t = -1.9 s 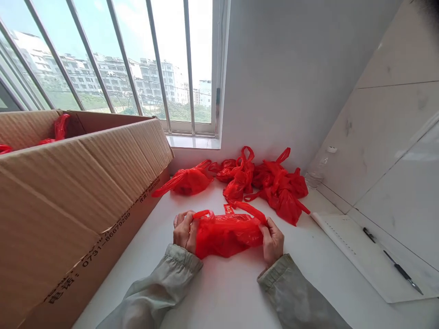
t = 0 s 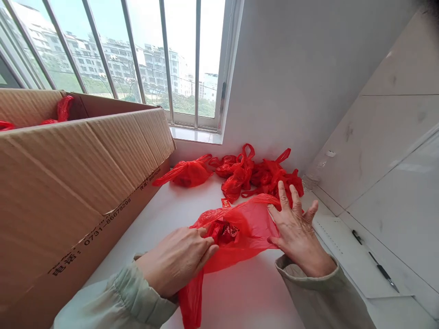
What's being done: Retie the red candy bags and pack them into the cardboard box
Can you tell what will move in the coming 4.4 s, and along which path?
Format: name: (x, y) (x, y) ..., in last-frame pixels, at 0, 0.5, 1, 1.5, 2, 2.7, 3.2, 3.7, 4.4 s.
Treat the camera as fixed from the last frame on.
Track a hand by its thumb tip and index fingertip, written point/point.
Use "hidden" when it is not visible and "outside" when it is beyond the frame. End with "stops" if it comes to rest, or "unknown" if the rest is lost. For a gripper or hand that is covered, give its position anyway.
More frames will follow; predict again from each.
red plastic candy bag: (230, 236) (233, 255) (229, 250) (226, 244) (229, 245) (228, 245) (222, 246) stops
small red and white candy packets: hidden hidden hidden (232, 236) (232, 236) (239, 233) (240, 192) hidden hidden
left hand: (216, 241)/(202, 265) (201, 284)/(198, 293) unknown
right hand: (274, 233)/(269, 208) (281, 237)/(282, 223) (235, 242)/(225, 235) (241, 236)/(239, 230) (245, 240)/(242, 233) (247, 230)/(242, 233) (237, 191)/(233, 194) (225, 197)/(228, 202) (224, 230)/(219, 232)

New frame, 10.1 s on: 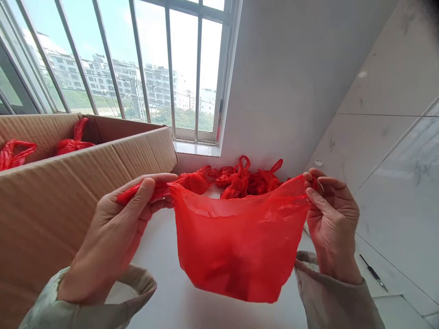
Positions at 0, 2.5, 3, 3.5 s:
red plastic candy bag: (239, 245) (245, 293) (233, 275) (209, 253)
right hand: (307, 189)/(316, 183) (235, 252)/(229, 226) (236, 220)/(238, 224) (227, 224)/(218, 200)

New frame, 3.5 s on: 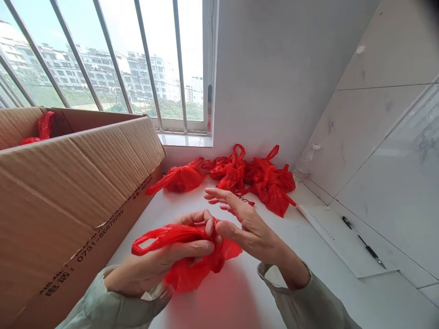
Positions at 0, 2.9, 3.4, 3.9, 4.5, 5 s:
red plastic candy bag: (198, 256) (166, 201) (171, 199) stops
red plastic candy bag: (228, 184) (228, 184) (223, 189) (218, 227) (203, 261) (225, 280)
right hand: (214, 224)/(204, 196) (189, 181)/(178, 170) (226, 195)/(225, 187) (244, 240)/(235, 244) (219, 304)/(204, 290) (224, 246)/(213, 236)

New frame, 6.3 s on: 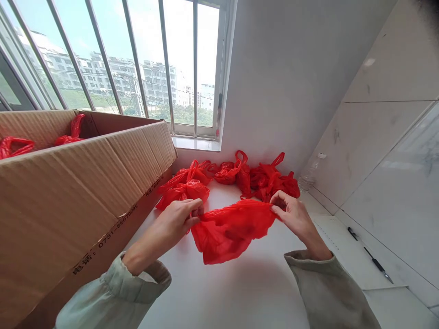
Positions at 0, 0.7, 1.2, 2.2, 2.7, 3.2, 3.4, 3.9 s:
red plastic candy bag: (230, 231) (225, 235) (232, 239) (236, 274) (232, 264) (237, 261) (234, 262) (233, 261)
dark red wrapped candy: hidden hidden hidden hidden (252, 236) (240, 236) (237, 236) (246, 229)
left hand: (199, 217)/(195, 222) (200, 218)/(202, 226) (186, 221)/(184, 228) outside/(189, 263) (214, 299)/(210, 259) outside/(238, 266) outside/(236, 277) outside/(232, 262)
right hand: (272, 208)/(271, 209) (251, 211)/(248, 215) (297, 192)/(300, 195) (265, 279)/(272, 277) (273, 261)/(264, 228) (262, 242)/(251, 245) (251, 237)/(243, 237) (249, 231)/(253, 241)

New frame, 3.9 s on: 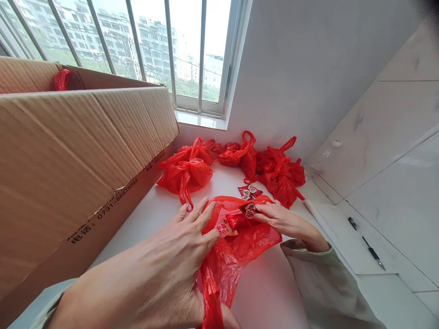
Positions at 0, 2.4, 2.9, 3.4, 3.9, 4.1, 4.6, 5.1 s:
red plastic candy bag: (237, 242) (254, 243) (259, 248) stops
cream candy packet with red print: hidden (245, 220) (248, 218) (248, 208) (252, 216) (249, 224) (251, 225) (251, 219)
left hand: (228, 319)/(238, 244) (228, 233)/(226, 244) (240, 231)/(243, 214) (231, 219)/(226, 220) (247, 234)/(239, 232) (249, 224)/(235, 238) (244, 218)/(233, 236) (244, 213)/(235, 232)
right hand: (252, 213)/(255, 223) (247, 235)/(255, 228) (247, 238)/(248, 221) (261, 217)/(254, 201) (269, 231)/(260, 205) (269, 237)/(259, 208) (274, 234)/(265, 203) (268, 240)/(251, 200)

